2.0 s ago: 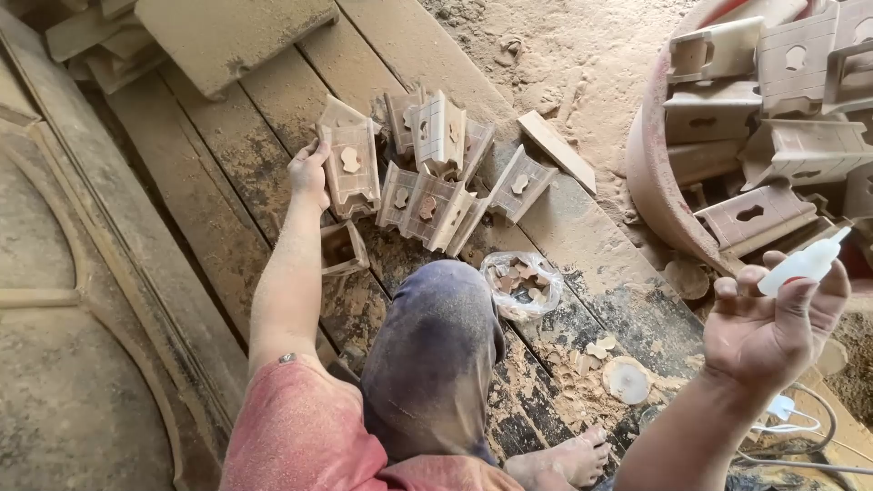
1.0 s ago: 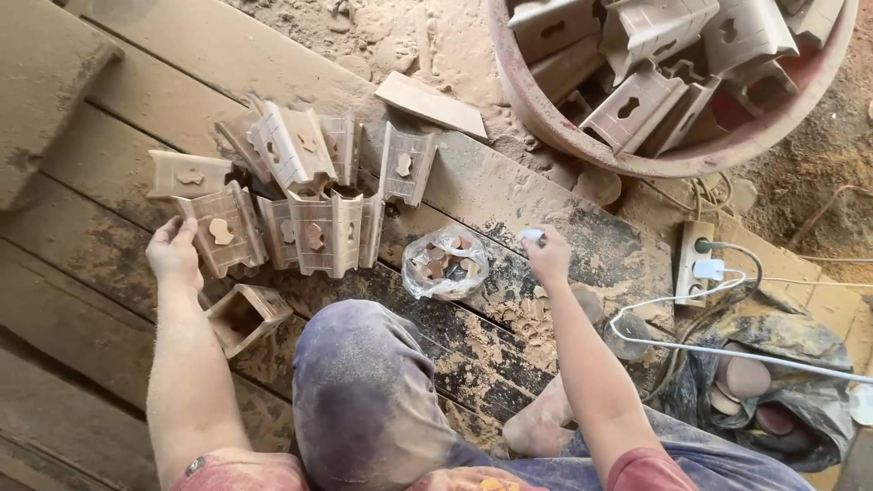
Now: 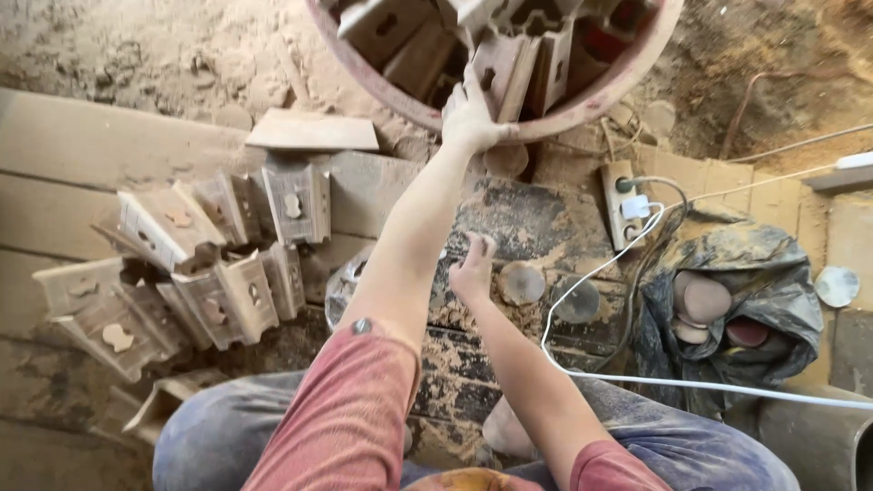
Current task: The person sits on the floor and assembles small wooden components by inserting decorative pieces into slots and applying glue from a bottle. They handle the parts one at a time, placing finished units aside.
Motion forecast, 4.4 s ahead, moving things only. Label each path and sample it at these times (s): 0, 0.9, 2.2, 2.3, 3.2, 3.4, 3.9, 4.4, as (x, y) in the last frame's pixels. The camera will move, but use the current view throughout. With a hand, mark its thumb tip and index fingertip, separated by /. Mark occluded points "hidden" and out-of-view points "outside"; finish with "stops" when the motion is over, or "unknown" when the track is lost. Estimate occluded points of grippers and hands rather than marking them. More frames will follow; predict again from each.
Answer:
tapered hollow wooden holder: (505, 75) (512, 87) (390, 260) (398, 215) (397, 302) (395, 297) (387, 292) (358, 328)
small gourd-shaped wooden inlay: hidden hidden hidden hidden (426, 322) (419, 330) (394, 328) (360, 357)
left hand: (519, 130)/(464, 64) (496, 88)/(476, 85) (342, 262)/(331, 172) (303, 276)/(238, 137) (371, 340)/(332, 300) (365, 338)/(344, 308) (392, 357)/(373, 303) (352, 354)/(348, 338)
right hand: (461, 266)/(465, 235) (476, 278)/(476, 267) (463, 228)/(474, 223) (490, 224)/(495, 227) (421, 334)/(440, 301) (407, 335)/(409, 310) (391, 328)/(407, 298) (369, 385)/(373, 329)

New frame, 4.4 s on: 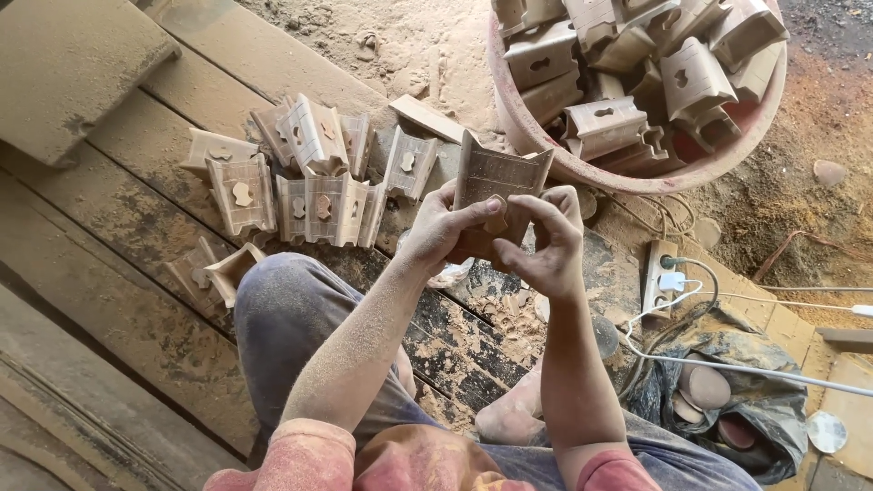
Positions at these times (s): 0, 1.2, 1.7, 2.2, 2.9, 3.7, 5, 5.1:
white glue bottle: hidden hidden hidden hidden hidden (500, 249) (559, 187) (556, 190)
tapered hollow wooden holder: (498, 199) (491, 200) (495, 202) (493, 205) (487, 203) (477, 197) stops
small gourd-shaped wooden inlay: (496, 214) (491, 210) (494, 212) (491, 214) (487, 210) (478, 202) stops
left hand: (504, 200)/(492, 200) (506, 224)/(493, 214) (505, 224)/(499, 222) (505, 218)/(493, 212) (496, 217)/(480, 207) (483, 202)/(473, 198) (470, 196)/(463, 200) (472, 198)/(465, 202)
right hand: (489, 240)/(513, 200) (497, 227)/(506, 222) (490, 230)/(507, 201) (517, 244)/(528, 196) (554, 235)/(549, 213) (493, 252)/(500, 243) (579, 197)/(576, 181) (582, 190)/(574, 176)

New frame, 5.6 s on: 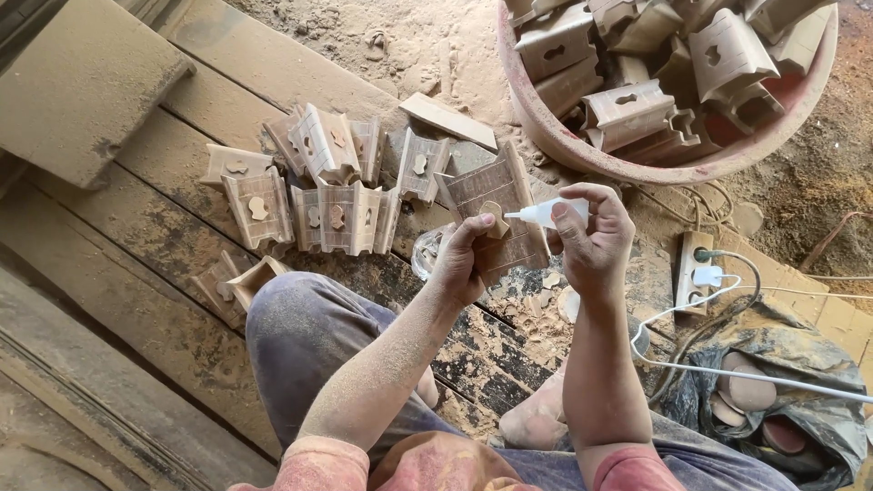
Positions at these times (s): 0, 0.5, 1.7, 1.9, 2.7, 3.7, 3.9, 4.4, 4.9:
right hand: (558, 205)/(565, 196) (553, 202)/(560, 196) (544, 211)/(550, 205) (543, 211)/(549, 206) (543, 212)/(553, 208) (549, 209)/(558, 207) stops

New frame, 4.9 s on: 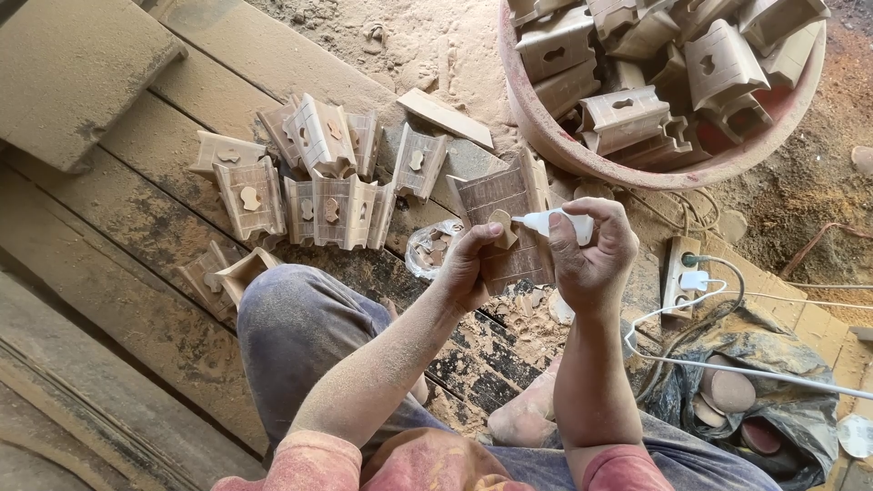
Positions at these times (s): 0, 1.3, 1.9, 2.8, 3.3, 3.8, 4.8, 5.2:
white glue bottle: (554, 225) (550, 230) (556, 227) (629, 209) (674, 193) (623, 168) (564, 164) (540, 236)
tapered hollow wooden holder: (505, 221) (501, 219) (502, 217) (501, 211) (330, 123) (137, 191) (187, 221) (190, 202)
small gourd-shaped wooden inlay: (503, 229) (500, 227) (499, 225) (498, 211) (324, 130) (129, 191) (184, 221) (184, 214)
left hand: (500, 231)/(503, 225) (504, 225)/(508, 218) (499, 226)/(503, 221) (458, 200)/(484, 207) (281, 121)/(329, 117) (108, 200)/(119, 193) (170, 219)/(182, 221) (181, 151)/(175, 138)
right hand: (554, 210)/(566, 208) (551, 214)/(566, 213) (561, 215)/(573, 212) (661, 203)/(672, 204) (701, 194)/(688, 214) (646, 166)/(629, 165) (558, 179)/(577, 162) (528, 238)/(533, 233)

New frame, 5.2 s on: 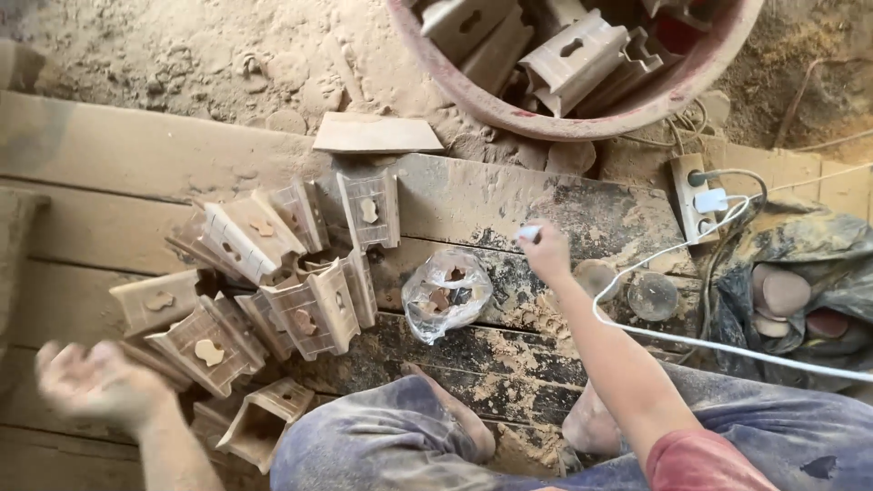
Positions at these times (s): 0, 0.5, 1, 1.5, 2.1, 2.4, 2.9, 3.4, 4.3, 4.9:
white glue bottle: (529, 233) (504, 242) stops
tapered hollow wooden holder: (576, 60) (576, 60) (563, 77) (627, 70) (609, 242) (610, 270) (556, 312) (540, 315) (525, 319) (526, 321)
small gourd-shaped wooden inlay: hidden hidden hidden hidden hidden (695, 245) (645, 263) (564, 302) (520, 322) (522, 328)
left hand: (92, 360)/(76, 352) (525, 146)/(527, 109) (564, 93)/(532, 57) (597, 123)/(581, 49) (528, 276)/(591, 234) (562, 307)/(509, 235) (558, 339)/(449, 248) (545, 325)/(455, 243) (525, 337)/(445, 241) (525, 333)/(453, 242)
right hand: (518, 240)/(520, 232) (505, 258)/(516, 229) (545, 268)/(558, 239) (564, 251)/(568, 254) (686, 240)/(693, 241) (678, 263)/(707, 269) (625, 273)/(674, 243) (548, 317)/(562, 288) (537, 337)/(544, 301) (523, 345)/(536, 303)

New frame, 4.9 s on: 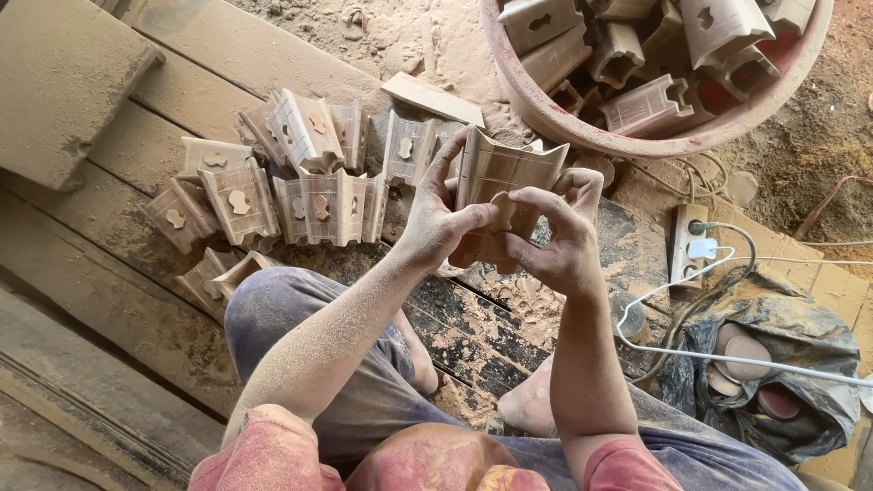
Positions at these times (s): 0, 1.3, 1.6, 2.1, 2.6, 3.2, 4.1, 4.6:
white glue bottle: (514, 224) (514, 224) (514, 224) (514, 224) (523, 201) (547, 198) (528, 215) (531, 220)
tapered hollow wooden holder: (505, 198) (504, 199) (503, 202) (494, 190) (488, 185) (474, 207) (470, 210) (478, 213)
small gourd-shaped wooden inlay: (501, 210) (501, 210) (502, 209) (495, 197) (491, 189) (470, 211) (472, 216) (478, 220)
left hand: (501, 209)/(473, 124) (505, 211)/(475, 129) (503, 217)/(468, 131) (498, 198)/(456, 129) (492, 191)/(453, 126) (466, 221)/(433, 181) (476, 222)/(429, 171) (480, 224)/(438, 175)
right hand: (497, 230)/(517, 191) (506, 234)/(529, 184) (596, 193)/(636, 156) (504, 236)/(524, 210) (511, 203)/(516, 205) (572, 189)/(563, 178) (534, 197)/(541, 198) (528, 203)/(542, 203)

